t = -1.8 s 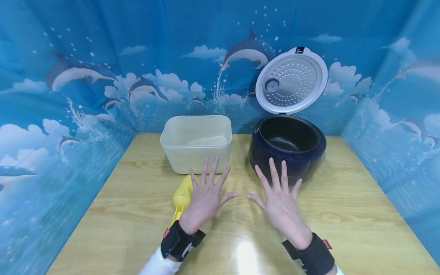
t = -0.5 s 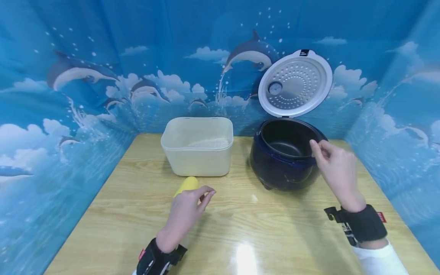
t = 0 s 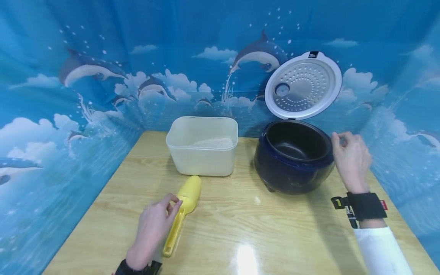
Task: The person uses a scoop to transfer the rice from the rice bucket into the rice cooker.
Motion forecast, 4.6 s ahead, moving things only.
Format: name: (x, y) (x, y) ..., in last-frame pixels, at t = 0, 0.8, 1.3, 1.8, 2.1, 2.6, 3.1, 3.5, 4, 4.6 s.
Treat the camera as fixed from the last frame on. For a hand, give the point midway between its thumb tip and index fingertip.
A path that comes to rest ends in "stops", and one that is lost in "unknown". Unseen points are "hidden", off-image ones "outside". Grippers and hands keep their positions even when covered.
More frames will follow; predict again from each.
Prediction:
yellow plastic scoop: (186, 205) (186, 205) (188, 198) (185, 195) (181, 190) (180, 186) (183, 167) (175, 126) (190, 123) (190, 130)
left hand: (178, 202) (179, 229) (175, 228) (167, 222) (160, 212) (156, 207) (148, 183) (144, 142) (162, 130) (167, 127)
right hand: (336, 135) (330, 130) stops

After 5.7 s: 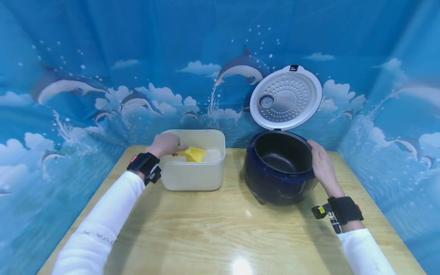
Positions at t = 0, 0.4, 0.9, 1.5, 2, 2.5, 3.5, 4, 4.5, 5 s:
yellow plastic scoop: (192, 154) (192, 155) (188, 151) (176, 147) (172, 145) (186, 140) (274, 145) (280, 136) (281, 142) (267, 137)
left hand: (179, 152) (179, 153) (169, 151) (150, 152) (148, 154) (161, 147) (259, 141) (265, 134) (259, 131) (239, 133)

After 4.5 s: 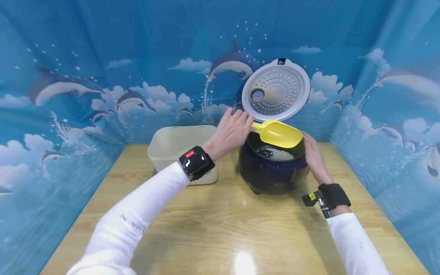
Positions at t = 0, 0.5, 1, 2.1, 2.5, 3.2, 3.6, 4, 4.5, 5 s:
yellow plastic scoop: (272, 132) (259, 128) (203, 128) (179, 151) (186, 151) (187, 150) (181, 149) (176, 144) (170, 139) (176, 136)
left hand: (250, 123) (231, 125) (179, 129) (165, 145) (173, 146) (175, 145) (164, 145) (152, 144) (144, 143) (151, 140)

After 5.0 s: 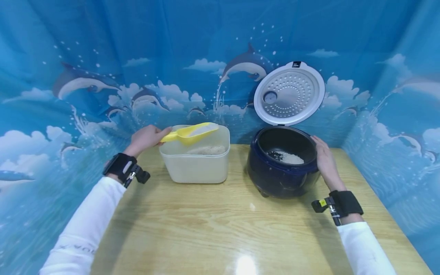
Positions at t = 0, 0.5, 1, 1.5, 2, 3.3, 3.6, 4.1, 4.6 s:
yellow plastic scoop: (188, 134) (231, 131) (266, 132) (281, 137) (281, 130) (184, 116) (175, 128) (178, 140) (187, 148)
left hand: (163, 137) (205, 130) (245, 123) (270, 127) (271, 121) (161, 124) (155, 129) (162, 137) (175, 146)

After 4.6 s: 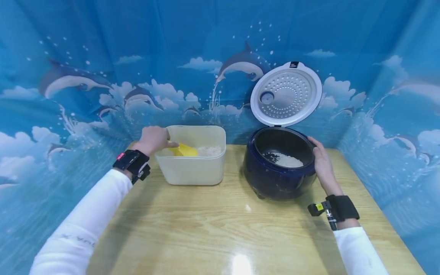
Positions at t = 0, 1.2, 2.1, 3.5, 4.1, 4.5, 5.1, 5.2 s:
yellow plastic scoop: (182, 150) (191, 149) (174, 140) (214, 121) (268, 131) (275, 130) (264, 131) (260, 130)
left hand: (170, 147) (175, 149) (153, 144) (191, 123) (255, 125) (264, 115) (241, 132) (236, 130)

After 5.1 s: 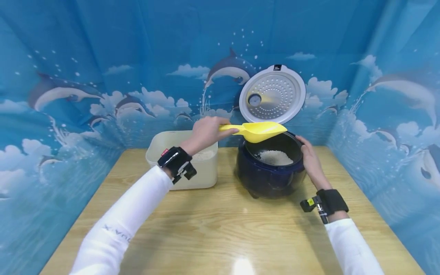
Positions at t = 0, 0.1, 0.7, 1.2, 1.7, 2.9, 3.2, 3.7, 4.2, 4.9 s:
yellow plastic scoop: (253, 131) (249, 131) (186, 133) (163, 152) (173, 156) (178, 153) (173, 152) (167, 150) (165, 148) (188, 143)
left hand: (231, 134) (226, 132) (165, 136) (150, 148) (164, 155) (166, 151) (157, 152) (147, 153) (144, 153) (168, 147)

